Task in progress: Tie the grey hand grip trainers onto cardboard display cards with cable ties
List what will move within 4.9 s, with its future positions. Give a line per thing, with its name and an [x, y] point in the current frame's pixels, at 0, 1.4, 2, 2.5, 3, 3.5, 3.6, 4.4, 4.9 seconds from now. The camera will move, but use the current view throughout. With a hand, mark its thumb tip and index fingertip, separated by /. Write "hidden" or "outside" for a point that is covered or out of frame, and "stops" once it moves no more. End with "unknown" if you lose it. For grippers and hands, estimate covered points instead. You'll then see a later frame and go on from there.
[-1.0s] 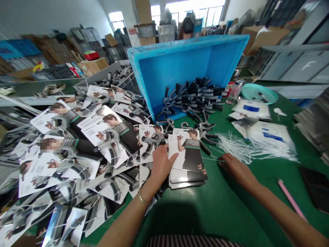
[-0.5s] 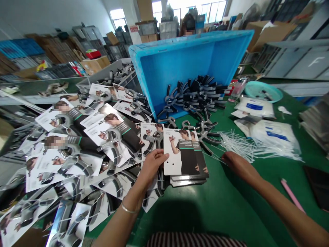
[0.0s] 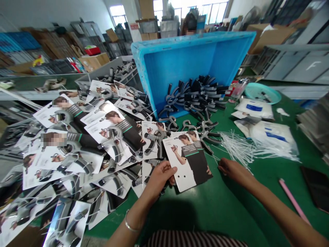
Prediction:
printed cardboard display card: [186, 161] [185, 161] [187, 168] [184, 205] [178, 190] [180, 187] [182, 187] [181, 163] [181, 167]
white cable tie: [216, 159] hidden [214, 161] [194, 169] [187, 174] [190, 172] [188, 176] [187, 158] [182, 158]
left hand: [178, 167]/[177, 167] [177, 170]/[177, 170] [179, 175]/[180, 171] [171, 205]/[178, 195] [162, 185]/[168, 177] [164, 182]/[170, 174] [165, 182]/[170, 173] [169, 166]/[171, 159] [173, 164]/[174, 156]
right hand: [220, 167]/[221, 168] [220, 155]/[220, 155] [219, 156]/[217, 156] [190, 173]/[189, 174] [181, 178]/[180, 179] [182, 176]/[181, 179] [184, 177]/[180, 176] [187, 159]/[184, 160] [185, 158]/[182, 157]

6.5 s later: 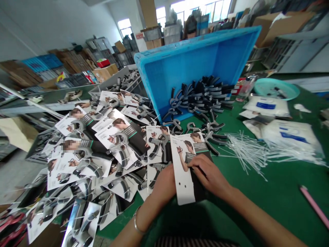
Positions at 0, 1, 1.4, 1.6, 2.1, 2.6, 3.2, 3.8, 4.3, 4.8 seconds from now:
printed cardboard display card: [189, 169] [185, 168] [184, 170] [186, 172] [197, 197] [198, 214] [202, 225] [200, 213] [193, 218] [195, 226]
white cable tie: hidden hidden hidden hidden [226, 167] [208, 179] [194, 187] [193, 178] [189, 181] [183, 186]
left hand: [183, 176]/[188, 175] [172, 170]/[176, 168] [169, 171]/[167, 162] [170, 175]/[169, 167] [174, 181]/[177, 174] [182, 182]/[184, 177] [175, 185]/[183, 191] [172, 211]/[180, 211] [176, 195]/[183, 196] [176, 198]/[182, 203]
right hand: [195, 167]/[189, 168] [198, 159]/[197, 162] [214, 160]/[215, 160] [215, 161]/[214, 161] [230, 156]/[230, 156] [208, 181]/[203, 178] [192, 191]/[190, 192] [191, 182]/[190, 183] [187, 185]/[186, 184] [186, 192]/[183, 193]

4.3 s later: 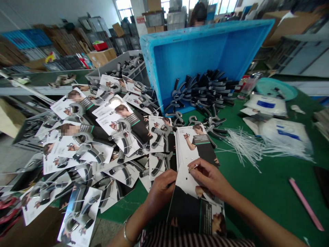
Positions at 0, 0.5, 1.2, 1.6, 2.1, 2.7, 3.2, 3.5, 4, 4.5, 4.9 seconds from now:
printed cardboard display card: [197, 201] [198, 207] [196, 209] [196, 172] [195, 147] stops
grey hand grip trainer: [213, 132] [213, 132] [213, 132] [213, 132] [213, 130] [196, 138] [197, 149] stops
white cable tie: [193, 168] [188, 173] [182, 176] hidden hidden hidden hidden hidden hidden hidden hidden
left hand: [180, 181]/[186, 182] [180, 184]/[185, 189] [176, 173]/[177, 169] [167, 157]/[168, 153] [185, 158]/[181, 152] [183, 139]/[186, 131] [187, 143]/[191, 140] [194, 141]/[198, 141] [194, 142]/[197, 142] stops
right hand: [192, 172]/[190, 171] [190, 178]/[187, 179] [183, 189]/[186, 190] [228, 142]/[226, 138] [208, 140]/[209, 140] [207, 139]/[201, 143] [209, 151]/[207, 150] [198, 150]/[198, 152] [196, 147]/[196, 151] stops

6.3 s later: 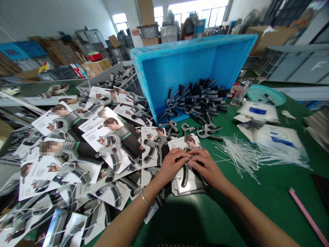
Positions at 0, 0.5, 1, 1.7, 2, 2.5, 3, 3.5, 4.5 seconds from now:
left hand: [188, 158]/[192, 158] [189, 160]/[193, 159] [190, 158]/[191, 159] [194, 173]/[196, 175] [194, 179]/[197, 180] [177, 183]/[178, 180] [171, 185]/[175, 180] [176, 181]/[181, 181] [180, 181]/[183, 179]
right hand: [190, 163]/[190, 165] [190, 162]/[189, 165] [191, 162]/[192, 166] [192, 159]/[189, 158] [191, 160]/[188, 160] [188, 181]/[186, 178] [188, 186]/[187, 185] [188, 182]/[189, 186] [190, 182]/[185, 180]

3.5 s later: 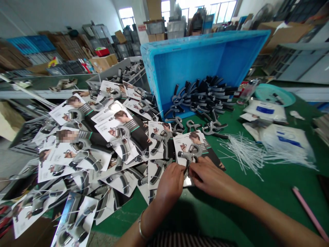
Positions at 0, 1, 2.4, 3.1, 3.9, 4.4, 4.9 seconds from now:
white cable tie: [187, 168] [189, 169] [190, 173] [191, 176] [193, 171] [192, 170] [195, 169]
left hand: [182, 172]/[187, 172] [186, 173]/[190, 171] [188, 175]/[190, 176] [190, 177]/[191, 179] [190, 174]/[191, 173] [190, 175]/[191, 170] [190, 175]/[190, 169]
right hand: [194, 174]/[195, 177] [196, 174]/[191, 172] [197, 175]/[197, 177] [193, 176]/[196, 179] [196, 176]/[195, 177] [195, 174]/[197, 177] [201, 173]/[200, 175]

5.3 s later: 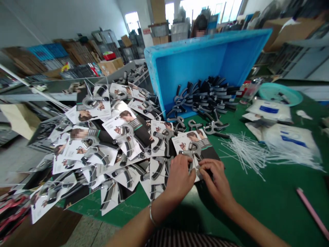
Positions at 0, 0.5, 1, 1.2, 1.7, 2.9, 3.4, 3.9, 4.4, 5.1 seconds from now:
printed cardboard display card: [195, 154] [174, 125] [163, 140] [163, 143] stops
stack of display cards: [198, 161] [198, 161] [198, 161] [197, 157] [203, 159] [214, 166] [205, 154] [207, 157] [210, 154] [209, 153]
grey hand grip trainer: [193, 154] [172, 126] [165, 141] [163, 143] stops
white cable tie: hidden hidden hidden hidden hidden hidden hidden hidden [224, 157] [232, 160]
left hand: [193, 173]/[192, 166] [156, 132]/[157, 126] [162, 135]/[163, 131] [194, 158]/[185, 143] [191, 157]/[187, 146] [206, 162]/[201, 153] [201, 149]/[199, 144] [200, 154]/[196, 147] [196, 154]/[193, 147] [195, 155]/[192, 149]
right hand: [204, 173]/[203, 175] [182, 163]/[175, 162] [204, 190]/[200, 191] [224, 152]/[221, 150] [228, 156]/[229, 157] [220, 160]/[218, 152] [212, 149]/[209, 145] [213, 152]/[209, 146] [232, 160]/[232, 160] [243, 163]/[242, 164]

